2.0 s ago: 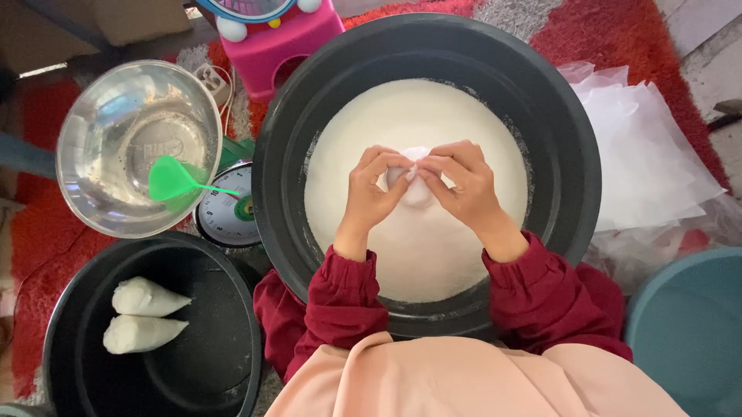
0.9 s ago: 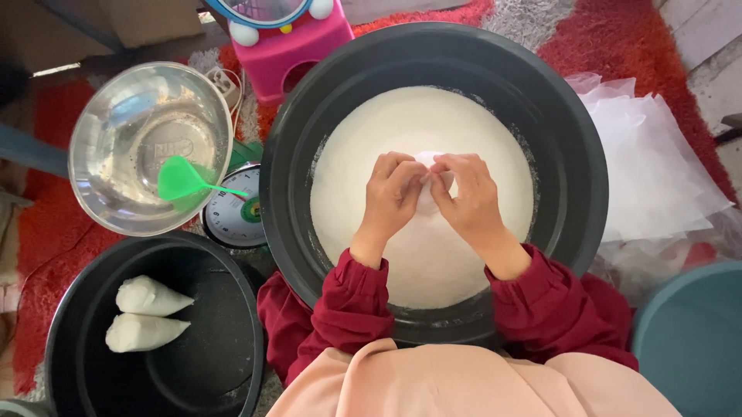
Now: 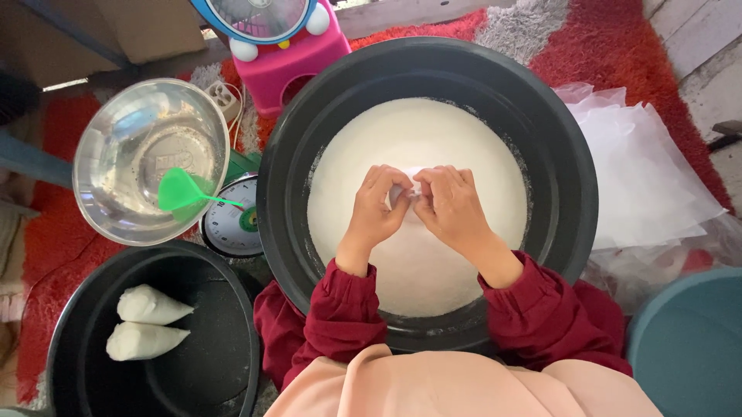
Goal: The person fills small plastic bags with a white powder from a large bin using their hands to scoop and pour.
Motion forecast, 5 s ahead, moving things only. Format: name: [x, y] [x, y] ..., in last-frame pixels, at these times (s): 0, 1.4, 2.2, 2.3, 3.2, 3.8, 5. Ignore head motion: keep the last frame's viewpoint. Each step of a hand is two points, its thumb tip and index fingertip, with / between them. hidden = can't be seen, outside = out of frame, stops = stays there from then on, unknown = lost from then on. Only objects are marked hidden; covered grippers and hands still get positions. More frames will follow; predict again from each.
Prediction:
left hand: [409, 190]/[411, 189] [414, 193]/[413, 193] [405, 187]/[410, 188] [404, 187]/[409, 188] [398, 186]/[398, 181] [399, 184]/[398, 184] [384, 175]/[387, 171]
right hand: [422, 192]/[413, 178] [428, 189]/[427, 185] [426, 185]/[419, 187] [427, 182]/[421, 185] [413, 190]/[419, 190] [411, 190]/[418, 182] [414, 187]/[416, 189]

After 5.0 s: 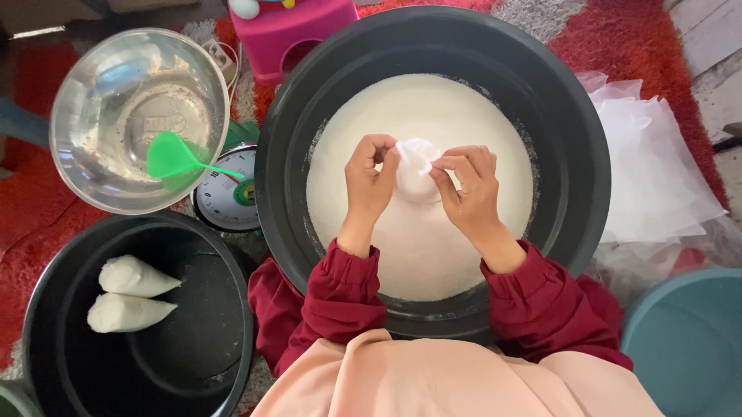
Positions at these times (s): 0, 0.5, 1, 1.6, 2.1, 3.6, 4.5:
clear plastic bag: [416, 169] [416, 171] [418, 174] [420, 174] [418, 174] [427, 173] [434, 173]
left hand: [395, 151]/[399, 147] [405, 149]/[412, 145] [414, 163]/[417, 155] [412, 161]/[413, 162] [394, 154]/[407, 163] [425, 173]/[429, 184] [393, 163]/[399, 193]
right hand: [430, 166]/[431, 167] [431, 166]/[431, 169] [437, 167]/[435, 164] [438, 168]/[437, 174] [442, 167]/[442, 163] [480, 189]/[456, 156] [484, 157]/[480, 163]

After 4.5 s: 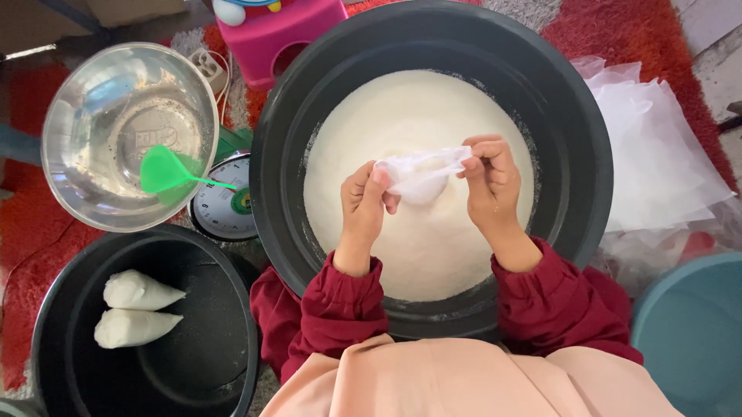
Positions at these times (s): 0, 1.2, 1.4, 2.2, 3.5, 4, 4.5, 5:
left hand: [380, 167]/[389, 196] [381, 177]/[392, 209] [380, 184]/[390, 213] [377, 187]/[391, 213] [433, 228]/[366, 114] [438, 197]/[419, 140] [443, 200]/[420, 140] [435, 199]/[419, 143]
right hand: [471, 156]/[468, 161] [433, 175]/[419, 148] [415, 157]/[422, 158] [456, 159]/[438, 142] [464, 166]/[444, 127] [451, 215]/[451, 185] [446, 177]/[437, 160] [421, 172]/[424, 168]

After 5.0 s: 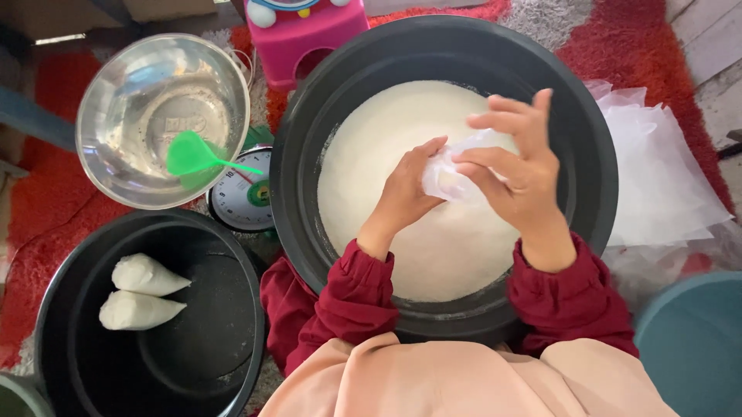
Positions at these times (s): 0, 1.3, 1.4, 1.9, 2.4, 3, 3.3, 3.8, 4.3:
clear plastic bag: [452, 171] [468, 168] [464, 171] [453, 162] [414, 158] [475, 153] [477, 156] [482, 159] [486, 160]
left hand: [454, 198]/[444, 142] [456, 195]/[446, 139] [458, 196]/[446, 140] [438, 171]/[454, 161] [358, 153]/[382, 132] [413, 166]/[448, 154] [421, 170]/[458, 167] [429, 170]/[464, 168] [431, 170]/[464, 170]
right hand: [452, 164]/[455, 161] [479, 172]/[502, 106] [486, 179]/[486, 131] [490, 146]/[488, 119] [462, 204]/[457, 145] [498, 158]/[510, 134] [506, 157]/[517, 136] [523, 156]/[522, 129] [524, 150]/[526, 129]

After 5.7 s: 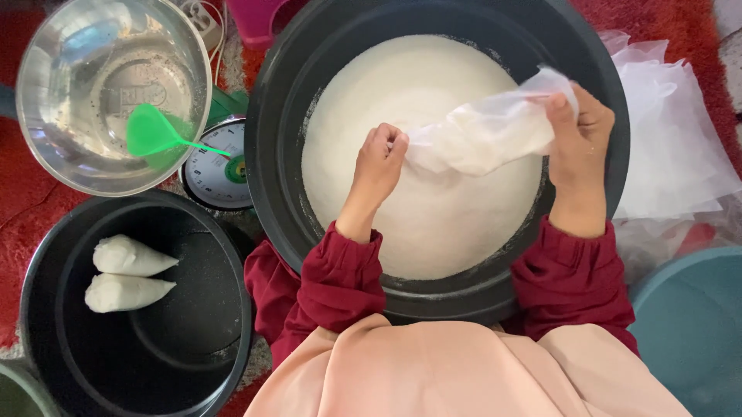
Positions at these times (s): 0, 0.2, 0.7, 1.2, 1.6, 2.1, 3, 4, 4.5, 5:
clear plastic bag: [487, 131] [492, 132] [501, 128] [486, 140] [502, 125] [499, 110] [498, 104] [480, 105] [482, 109] [482, 113]
left hand: [403, 138]/[404, 145] [411, 142]/[412, 145] [418, 144]/[414, 116] [393, 145]/[402, 131] [403, 136]/[413, 127] [400, 129]/[408, 118] [399, 131]/[409, 121] [374, 121]/[384, 109] [380, 128]/[391, 118] [378, 128]/[389, 120]
right hand: [553, 98]/[535, 102] [564, 92]/[539, 100] [567, 88]/[556, 88] [556, 96]/[552, 103] [582, 85]/[569, 82] [581, 55]/[571, 65] [564, 66]/[561, 55] [529, 74]/[544, 74] [512, 96]/[544, 77] [546, 74]/[542, 65]

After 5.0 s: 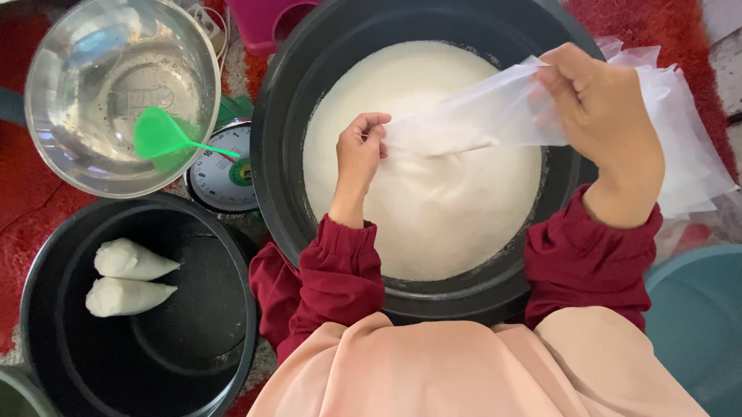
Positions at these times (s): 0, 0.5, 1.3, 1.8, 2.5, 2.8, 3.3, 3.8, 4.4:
clear plastic bag: [481, 114] [486, 103] [510, 92] [518, 98] [496, 96] [491, 100] [505, 105] [511, 108] [516, 98]
left hand: [378, 129]/[389, 122] [390, 124]/[394, 116] [391, 118]/[396, 110] [400, 121]/[406, 108] [413, 138]/[406, 94] [384, 114]/[399, 109] [394, 116]/[409, 113] [391, 126]/[403, 129] [391, 124]/[400, 106]
right hand: [544, 74]/[540, 65] [555, 51]/[580, 48] [585, 33]/[593, 45] [597, 44]/[606, 60] [564, 43]/[571, 46] [581, 34]/[593, 35] [589, 27]/[610, 29] [605, 33]/[619, 33] [622, 27]/[637, 25]

